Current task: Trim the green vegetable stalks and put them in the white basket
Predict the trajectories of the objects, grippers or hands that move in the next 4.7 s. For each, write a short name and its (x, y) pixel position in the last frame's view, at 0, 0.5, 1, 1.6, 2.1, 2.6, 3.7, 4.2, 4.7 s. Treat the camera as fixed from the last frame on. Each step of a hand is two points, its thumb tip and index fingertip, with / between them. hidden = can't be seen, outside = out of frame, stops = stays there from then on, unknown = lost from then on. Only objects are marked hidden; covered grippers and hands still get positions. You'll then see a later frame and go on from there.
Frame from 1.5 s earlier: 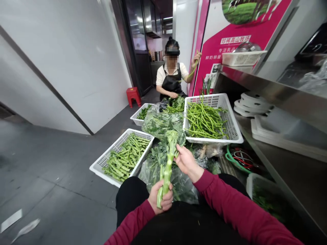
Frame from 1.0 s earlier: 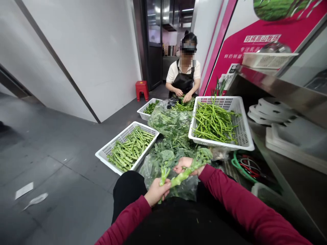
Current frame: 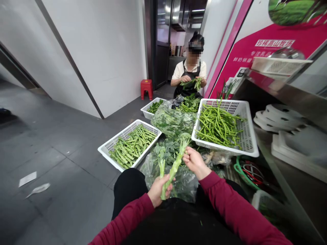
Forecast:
thick green vegetable stalk: (177, 163) (178, 164) (180, 165) (177, 159) (175, 161) (174, 161) (161, 152) hidden hidden
short green vegetable stalk: (162, 174) (165, 178) (164, 180) (160, 168) (161, 173) (160, 171) (151, 164) (154, 146) (176, 154)
left hand: (169, 174)/(174, 180) (168, 178)/(175, 188) (168, 181)/(174, 191) (167, 175)/(164, 172) (169, 177)/(170, 178) (169, 177)/(166, 176) (158, 165)/(160, 168) (160, 148)/(159, 151) (178, 167)/(176, 165)
right hand: (186, 152)/(189, 149) (188, 146)/(186, 145) (189, 145)/(188, 146) (191, 155)/(194, 152) (187, 153)/(186, 149) (186, 146)/(188, 147) (188, 160)/(190, 162) unknown

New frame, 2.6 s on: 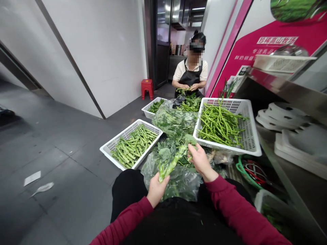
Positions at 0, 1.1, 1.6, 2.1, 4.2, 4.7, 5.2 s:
thick green vegetable stalk: (175, 160) (162, 151) hidden hidden hidden hidden hidden
short green vegetable stalk: (162, 170) (152, 163) (155, 145) (177, 153) hidden (165, 161) (170, 154)
left hand: (170, 176)/(167, 175) (160, 164)/(161, 167) (161, 147)/(160, 151) (179, 166)/(178, 164) unknown
right hand: (187, 145)/(189, 146) (189, 159)/(191, 161) unknown

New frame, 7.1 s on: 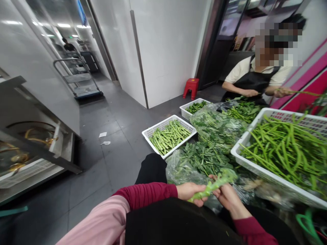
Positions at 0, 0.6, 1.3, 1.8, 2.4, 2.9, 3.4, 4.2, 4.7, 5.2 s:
short green vegetable stalk: (211, 187) (204, 175) (220, 180) (207, 171) (188, 145) hidden hidden hidden hidden hidden
left hand: (207, 183)/(205, 198) (200, 173)/(200, 186) (214, 186)/(210, 194) (202, 171)/(199, 183) (190, 149)/(191, 158) unknown
right hand: (213, 176)/(213, 179) (218, 166)/(217, 167) (219, 177)/(224, 182) (216, 163)/(218, 163) (257, 179)/(252, 175) unknown

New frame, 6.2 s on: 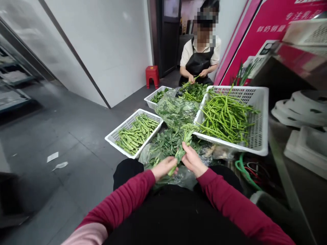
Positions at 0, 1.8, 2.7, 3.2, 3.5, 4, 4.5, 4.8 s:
long green vegetable stalk: (180, 151) (167, 150) (167, 145) (162, 142) (167, 143) (171, 143) (167, 147) (179, 150)
left hand: (178, 156)/(177, 158) (167, 165)/(165, 166) unknown
right hand: (183, 143)/(180, 143) (170, 157)/(171, 155) (167, 156)/(167, 153) (179, 140)/(182, 137) (167, 141)/(168, 144) (177, 140)/(177, 140) (170, 154)/(171, 156) (186, 143)/(187, 147)

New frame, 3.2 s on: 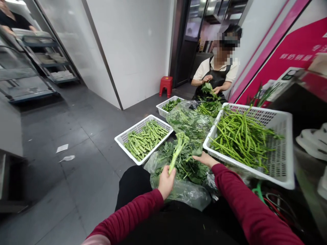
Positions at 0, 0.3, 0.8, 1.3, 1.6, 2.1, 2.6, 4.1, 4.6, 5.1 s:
long green vegetable stalk: (176, 153) (182, 155) (187, 156) (182, 159) (195, 165) (198, 167) (189, 167) hidden hidden hidden
left hand: (174, 169)/(173, 171) (176, 172)/(173, 168) (181, 174)/(179, 172) (179, 171)/(180, 176) (184, 179)/(183, 174) (186, 182)/(187, 177) (181, 176)/(185, 183) (164, 169)/(164, 168) unknown
right hand: (193, 153)/(196, 151) (183, 153)/(183, 156) (194, 154)/(194, 154) (185, 168)/(186, 171) (203, 159)/(204, 163) (195, 169)/(193, 170) (191, 166)/(195, 175) unknown

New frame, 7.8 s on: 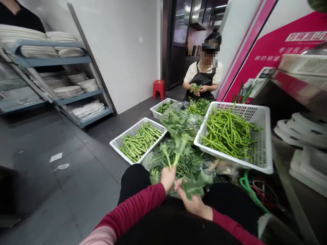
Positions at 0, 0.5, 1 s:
pair of leafy green stalks: (174, 157) (178, 162) (172, 155)
left hand: (177, 166)/(177, 172) (179, 168)/(178, 174) (171, 164)/(174, 170)

